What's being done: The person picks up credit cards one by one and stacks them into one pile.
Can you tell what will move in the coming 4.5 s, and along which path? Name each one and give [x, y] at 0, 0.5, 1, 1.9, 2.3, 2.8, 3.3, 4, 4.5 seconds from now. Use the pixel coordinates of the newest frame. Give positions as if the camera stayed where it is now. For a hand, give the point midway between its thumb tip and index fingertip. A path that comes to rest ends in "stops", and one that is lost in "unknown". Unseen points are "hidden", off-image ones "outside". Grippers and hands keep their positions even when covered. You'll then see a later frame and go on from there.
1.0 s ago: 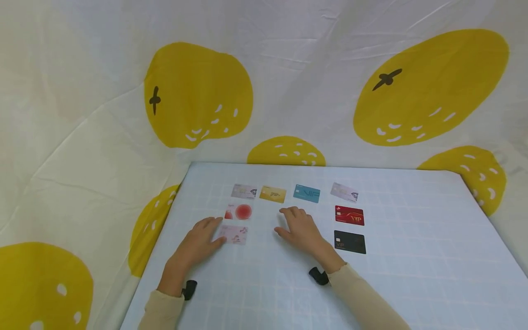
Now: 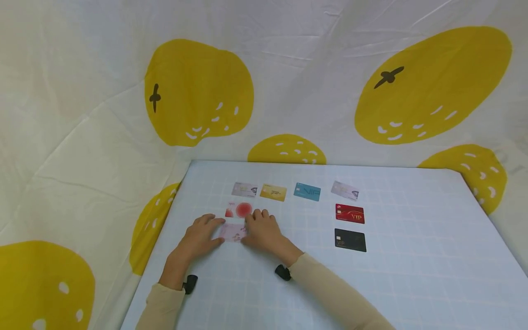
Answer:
pale pink floral card: [233, 233] [233, 232] [232, 232] [231, 231] [232, 232] [243, 231] [260, 227] [285, 223] [294, 219]
left hand: [221, 233] [221, 233] [221, 233] [222, 233] [222, 230] [232, 230] [248, 226] [275, 221] [284, 218]
right hand: [243, 232] [243, 233] [243, 235] [242, 231] [243, 229] [254, 226] [271, 223] [296, 219] [305, 215]

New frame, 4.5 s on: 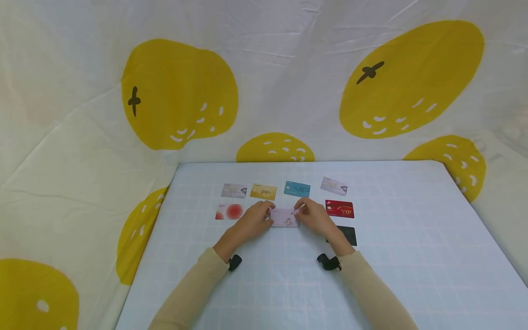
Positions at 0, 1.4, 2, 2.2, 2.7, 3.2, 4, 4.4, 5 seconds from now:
left hand: [274, 217] [273, 217] [265, 215] [256, 213] [228, 209] [218, 211] stops
right hand: [295, 213] [296, 212] [291, 208] [284, 204] [261, 200] [241, 207] stops

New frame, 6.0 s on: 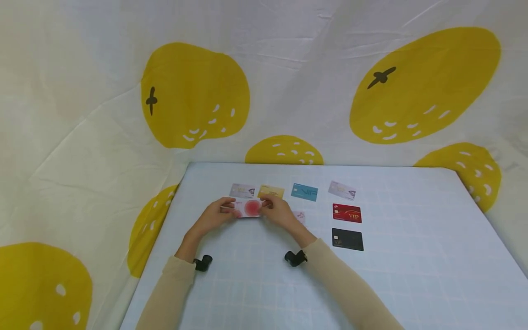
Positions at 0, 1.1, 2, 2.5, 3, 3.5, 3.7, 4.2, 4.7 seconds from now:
white card with red circle: [248, 208] [288, 214] stops
left hand: [235, 209] [273, 213] [277, 217] [278, 216] [278, 216] [277, 216] [273, 214] [244, 199] [232, 189]
right hand: [258, 205] [301, 211] [302, 216] [302, 216] [302, 216] [302, 215] [299, 213] [277, 200] [259, 191]

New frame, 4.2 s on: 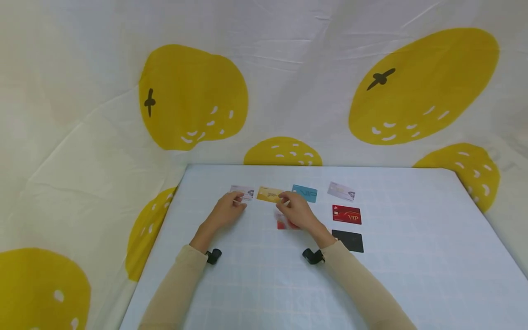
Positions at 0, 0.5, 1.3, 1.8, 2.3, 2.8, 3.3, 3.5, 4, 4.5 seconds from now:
pale lavender card: [242, 192] [242, 192] [241, 192] [242, 192] [242, 191] [242, 191] [246, 192] [250, 193] [263, 199] [278, 208]
left hand: [243, 201] [231, 191] [229, 191] [228, 191] [228, 191] [229, 191] [232, 190] [236, 191] [249, 199] [264, 208]
right hand: [277, 202] [259, 193] [252, 194] [251, 193] [252, 193] [251, 192] [255, 191] [260, 192] [274, 199] [290, 207]

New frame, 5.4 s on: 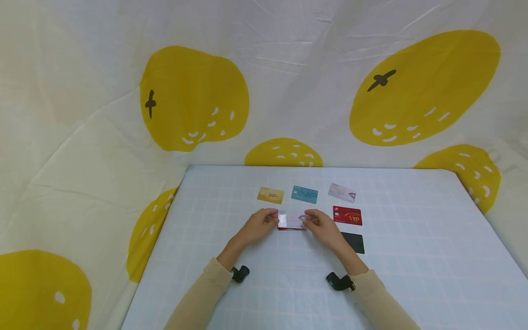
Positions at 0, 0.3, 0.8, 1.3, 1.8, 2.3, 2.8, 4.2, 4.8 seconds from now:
left hand: [277, 218] [279, 220] [279, 220] [279, 220] [279, 221] [273, 213] [262, 196] stops
right hand: [303, 218] [304, 220] [303, 221] [303, 222] [303, 222] [302, 213] [290, 197] [282, 197] [281, 196]

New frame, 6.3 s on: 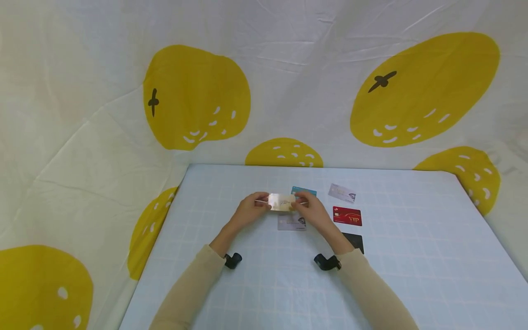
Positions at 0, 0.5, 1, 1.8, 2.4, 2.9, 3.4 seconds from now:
gold VIP card: [281, 202] [289, 212] [292, 219] stops
left hand: [268, 202] [275, 212] [279, 219] [280, 222] [279, 222] [279, 221] [279, 217]
right hand: [293, 200] [302, 210] [305, 214] stops

